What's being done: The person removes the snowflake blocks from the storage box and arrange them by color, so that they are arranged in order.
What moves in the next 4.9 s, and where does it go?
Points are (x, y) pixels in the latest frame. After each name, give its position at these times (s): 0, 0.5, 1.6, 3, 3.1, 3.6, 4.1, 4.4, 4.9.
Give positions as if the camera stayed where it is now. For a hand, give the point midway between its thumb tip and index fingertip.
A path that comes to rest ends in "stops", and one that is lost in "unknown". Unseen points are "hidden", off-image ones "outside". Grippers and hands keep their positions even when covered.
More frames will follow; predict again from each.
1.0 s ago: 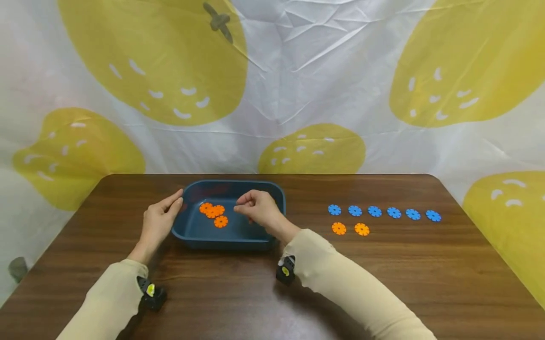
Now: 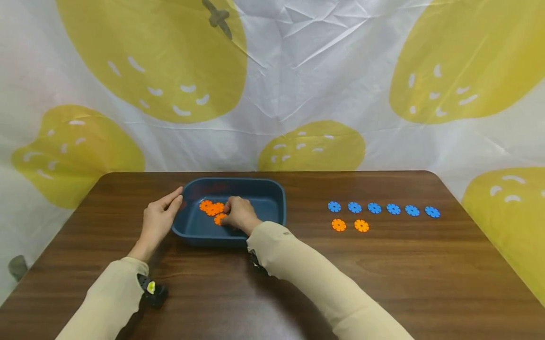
orange snowflake block: (221, 219) (221, 219) (221, 219) (222, 215) (224, 215) (238, 208) (269, 203) (294, 202) (349, 207)
right hand: (229, 216) (230, 216) (232, 214) (233, 210) (234, 209) (248, 204) (278, 200) (302, 199) (352, 205)

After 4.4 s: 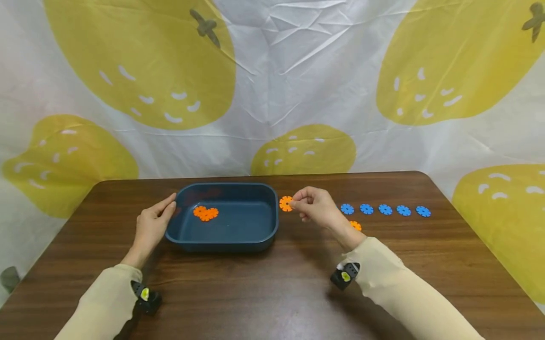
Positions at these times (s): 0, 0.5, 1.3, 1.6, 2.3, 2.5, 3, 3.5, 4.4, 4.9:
orange snowflake block: (286, 204) (341, 208) (373, 223) stops
right hand: (294, 201) (344, 206) (374, 221) (376, 224) (377, 225) (378, 225) (374, 219) (319, 201) (227, 202) (217, 207)

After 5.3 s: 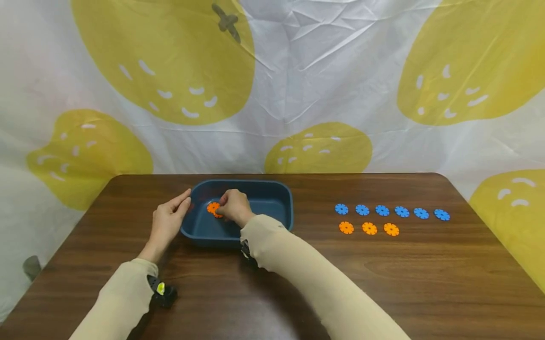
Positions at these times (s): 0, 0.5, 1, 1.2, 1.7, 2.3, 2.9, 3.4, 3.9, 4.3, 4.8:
orange snowflake block: (219, 212) (219, 213) (220, 215) (220, 216) (224, 217) (231, 215) (250, 206) (290, 204) (321, 208) (359, 211) (398, 219)
right hand: (225, 207) (227, 210) (228, 212) (230, 213) (233, 212) (240, 211) (260, 204) (297, 202) (327, 206) (362, 209) (399, 216)

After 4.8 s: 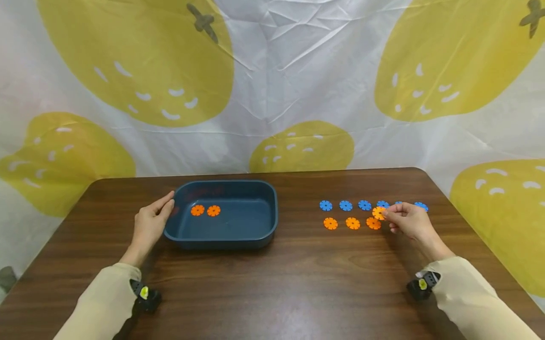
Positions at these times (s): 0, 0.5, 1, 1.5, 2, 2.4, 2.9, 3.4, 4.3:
orange snowflake block: (379, 213) (392, 221) stops
right hand: (381, 211) (392, 219) (393, 221) (393, 222) (393, 222) (387, 212) (349, 191) (301, 184) (236, 193)

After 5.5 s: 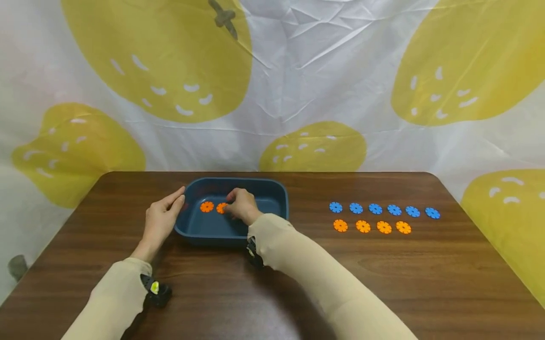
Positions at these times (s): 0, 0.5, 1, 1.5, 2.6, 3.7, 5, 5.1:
orange snowflake block: (222, 208) (223, 208) (224, 211) (227, 212) (235, 204) (319, 196) (421, 223) (421, 224)
right hand: (231, 204) (228, 206) (231, 209) (234, 209) (243, 200) (324, 192) (419, 219) (420, 220)

